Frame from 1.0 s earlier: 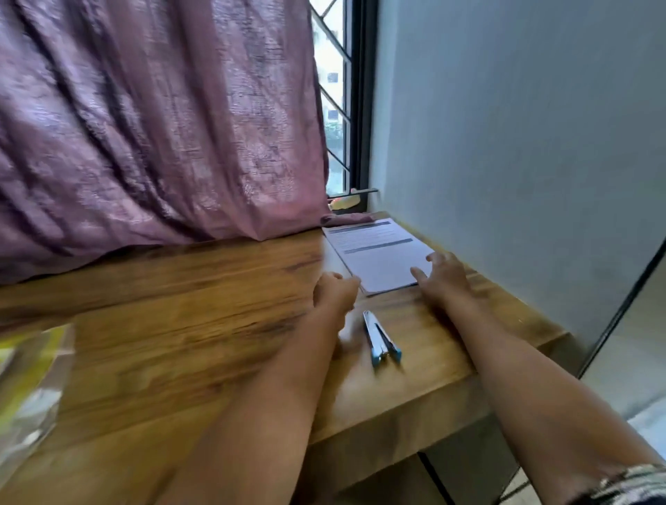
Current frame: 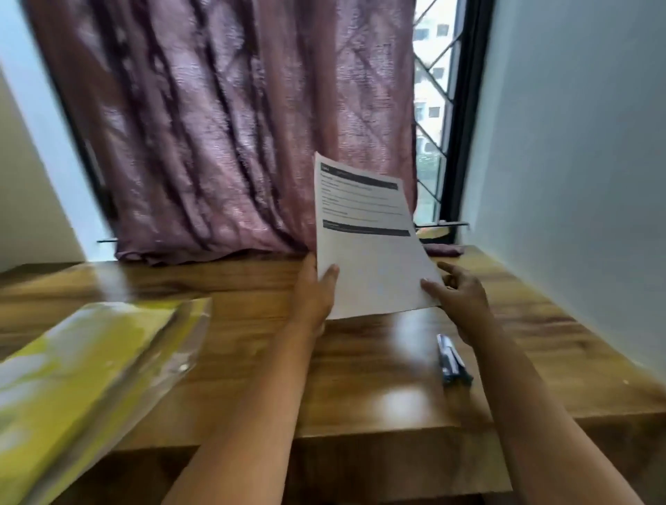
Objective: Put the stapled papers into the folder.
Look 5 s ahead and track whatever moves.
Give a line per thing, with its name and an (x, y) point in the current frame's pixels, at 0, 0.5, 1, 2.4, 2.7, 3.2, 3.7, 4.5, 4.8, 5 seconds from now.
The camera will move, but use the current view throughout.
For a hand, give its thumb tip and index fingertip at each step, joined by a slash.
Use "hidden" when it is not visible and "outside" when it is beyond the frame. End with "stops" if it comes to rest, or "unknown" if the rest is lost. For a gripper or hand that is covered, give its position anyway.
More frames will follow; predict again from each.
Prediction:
stapled white printed papers: (368, 245) (119, 344) (186, 308) (121, 357) hidden hidden hidden hidden hidden hidden
yellow and white plastic folder: (88, 380) (88, 380) (92, 372) (35, 379) (89, 378) (117, 381) (121, 389) (184, 392) (195, 391) (194, 391)
left hand: (337, 266)/(334, 251) (6, 356)/(35, 351) (79, 421)/(63, 409) (15, 382)/(46, 351) (61, 388)/(72, 391) outside outside/(16, 369) (169, 395)/(181, 362) (179, 390)/(182, 356) (179, 391)/(184, 355)
right hand: (422, 280)/(433, 265) (176, 350)/(184, 351) (202, 336)/(203, 331) (149, 355)/(170, 336) (83, 386)/(79, 380) (86, 396)/(95, 365) (183, 346)/(215, 331) (183, 327)/(188, 321) (196, 340)/(191, 337) (201, 341)/(194, 339)

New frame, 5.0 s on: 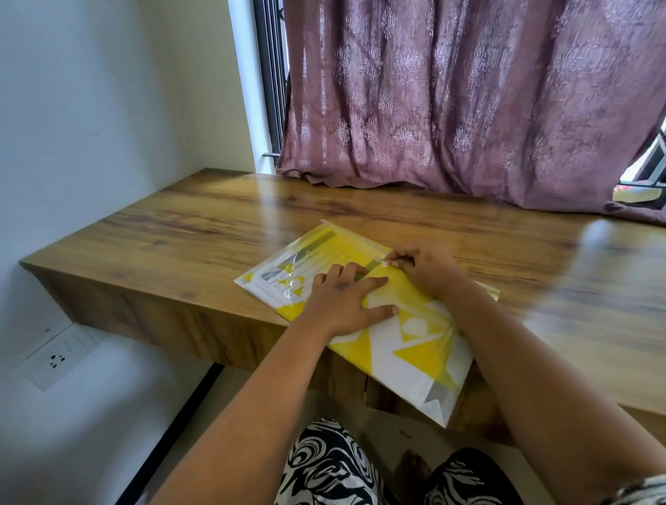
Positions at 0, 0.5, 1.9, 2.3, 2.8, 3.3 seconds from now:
yellow and white plastic folder: (370, 307) (372, 309) (203, 199) (197, 191) (206, 192) (206, 192)
left hand: (396, 305)/(386, 274) (395, 307)/(387, 277) (183, 220)/(150, 219) (189, 218)/(160, 208) (224, 228)/(210, 215) (489, 308)/(470, 281)
right hand: (395, 264)/(387, 261) (403, 272)/(391, 275) (214, 227)/(215, 209) (210, 211)/(210, 199) (294, 226)/(302, 219) (647, 336)/(659, 307)

